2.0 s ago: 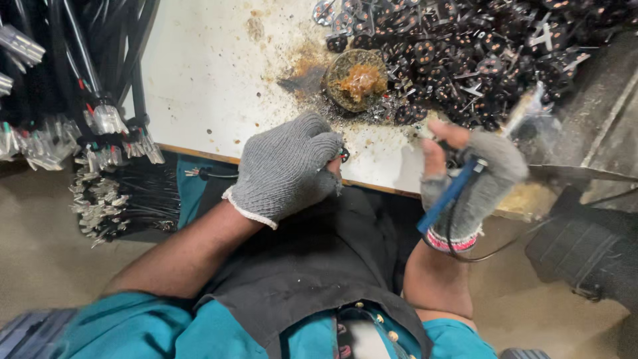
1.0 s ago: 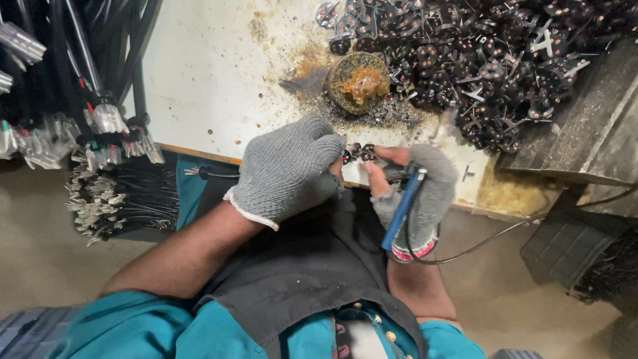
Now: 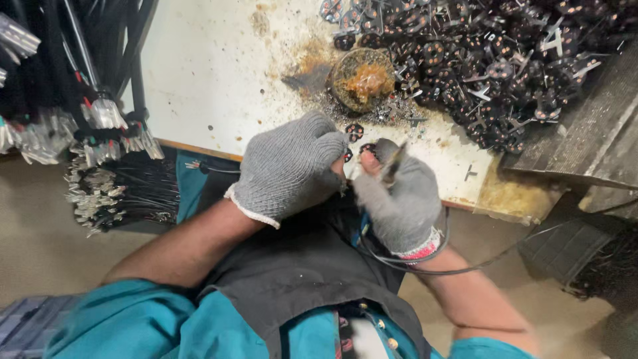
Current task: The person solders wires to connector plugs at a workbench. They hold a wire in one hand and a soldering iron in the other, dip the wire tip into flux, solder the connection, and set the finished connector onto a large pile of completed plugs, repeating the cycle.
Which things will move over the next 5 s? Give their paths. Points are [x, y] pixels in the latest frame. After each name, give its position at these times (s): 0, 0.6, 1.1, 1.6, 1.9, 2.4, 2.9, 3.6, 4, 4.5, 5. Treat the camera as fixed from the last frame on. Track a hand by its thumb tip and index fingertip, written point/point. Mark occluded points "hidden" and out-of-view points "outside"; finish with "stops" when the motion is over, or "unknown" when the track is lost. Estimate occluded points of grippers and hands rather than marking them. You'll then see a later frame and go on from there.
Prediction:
blue-handled soldering iron: [379, 194] [408, 189] [405, 195] [401, 185] [389, 182] [384, 184] [385, 190] [431, 225] [415, 224] [409, 220] [410, 218]
black cable with red and green wires: [261, 175] [267, 172] [279, 182] [212, 48] outside outside hidden hidden hidden hidden hidden
black cable with red and green wires: hidden hidden hidden hidden hidden [138, 7] [58, 96] [284, 213] [281, 226] [285, 215] [283, 213]
small round black connector: [368, 151] [367, 144] [367, 144] [368, 146] [360, 150] [347, 150] [347, 155] stops
left hand: [338, 156]/[334, 154] [341, 167]/[329, 159] [310, 193]/[318, 159] unknown
right hand: [356, 175]/[356, 173] [362, 161]/[373, 143] [385, 162]/[367, 166] [380, 153]/[381, 138] [367, 154]/[378, 156] [348, 162]/[363, 144] [343, 166]/[366, 155] [367, 211]/[372, 204] [353, 212]/[358, 205] stops

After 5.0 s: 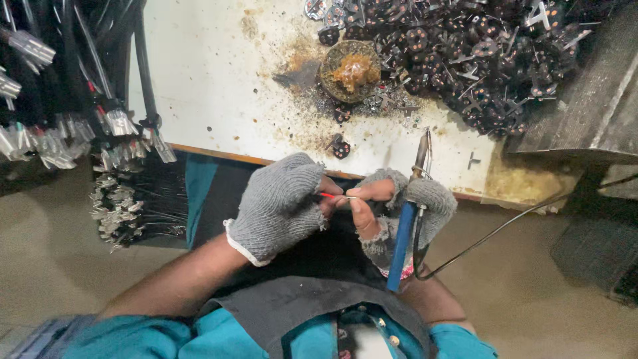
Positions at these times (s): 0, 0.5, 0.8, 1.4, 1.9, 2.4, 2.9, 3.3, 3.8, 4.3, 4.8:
blue-handled soldering iron: [411, 207] [403, 168] [396, 166] [373, 177] [391, 209] [382, 216] [370, 221] [378, 218] [370, 217] [405, 183] [389, 172]
black cable with red and green wires: [281, 207] [260, 112] [262, 108] [255, 170] [256, 177] [257, 172] [253, 173] [254, 173] [254, 172] [250, 175] [257, 174]
left hand: [332, 210]/[331, 197] [322, 92]/[305, 88] [325, 91]/[308, 86] [322, 154]/[314, 146] [326, 170]/[325, 158] [328, 173]/[328, 150] [327, 173]/[327, 154] [328, 175]/[324, 157] [330, 173]/[329, 151] [329, 170]/[331, 150] [333, 168]/[326, 153]
right hand: [354, 200]/[358, 194] [362, 144]/[369, 142] [361, 144]/[363, 139] [336, 163]/[355, 144] [357, 217]/[374, 183] [360, 200]/[364, 189] [355, 212]/[361, 214] [362, 201]/[368, 201] [352, 209]/[357, 213] [378, 184]/[402, 146] [356, 161]/[372, 144]

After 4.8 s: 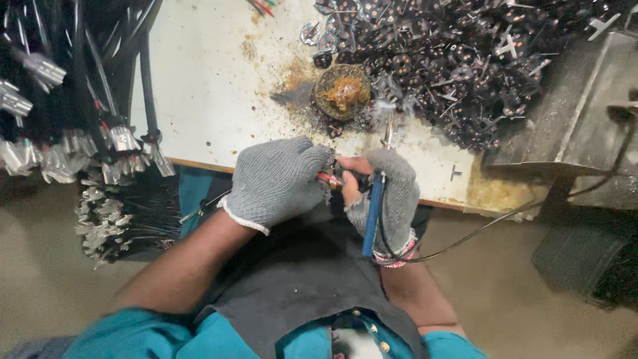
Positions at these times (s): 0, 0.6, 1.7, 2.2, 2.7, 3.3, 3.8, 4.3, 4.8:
blue-handled soldering iron: [379, 184] [389, 190] [395, 194] [397, 192] [401, 202] [414, 176] [401, 178] [392, 202] [373, 187]
black cable with red and green wires: [254, 186] [267, 189] [280, 193] [285, 193] [283, 206] [264, 116] [264, 117] [279, 193] [285, 195]
small round black connector: [337, 168] [332, 158] [337, 153] [339, 154] [331, 155] [306, 52] [304, 55] [341, 167] [345, 179]
left hand: [327, 181]/[320, 167] [312, 189]/[310, 181] [328, 193]/[323, 185] [328, 195]/[325, 186] [336, 199]/[325, 193] [316, 105]/[307, 97] [316, 103]/[307, 97] [323, 208]/[314, 203] [327, 205]/[321, 193]
right hand: [348, 174]/[363, 158] [362, 182]/[377, 162] [345, 183]/[352, 185] [344, 190]/[355, 189] [350, 196]/[383, 192] [368, 153]/[377, 155] [361, 156]/[369, 156] [364, 180]/[363, 164] [347, 181]/[346, 172]

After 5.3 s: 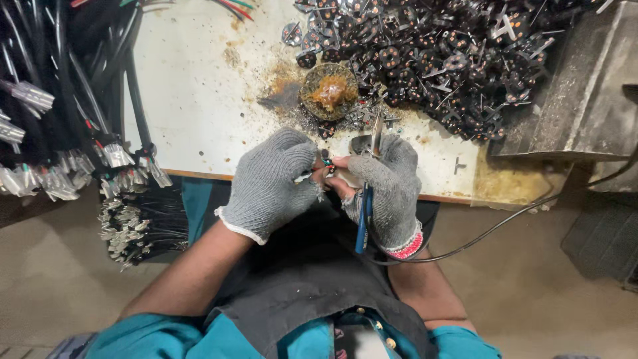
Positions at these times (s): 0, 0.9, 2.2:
blue-handled soldering iron: [369, 184] [380, 226] [375, 226]
right hand: [326, 179]/[340, 160] [352, 215]/[359, 195] [355, 213]/[356, 200]

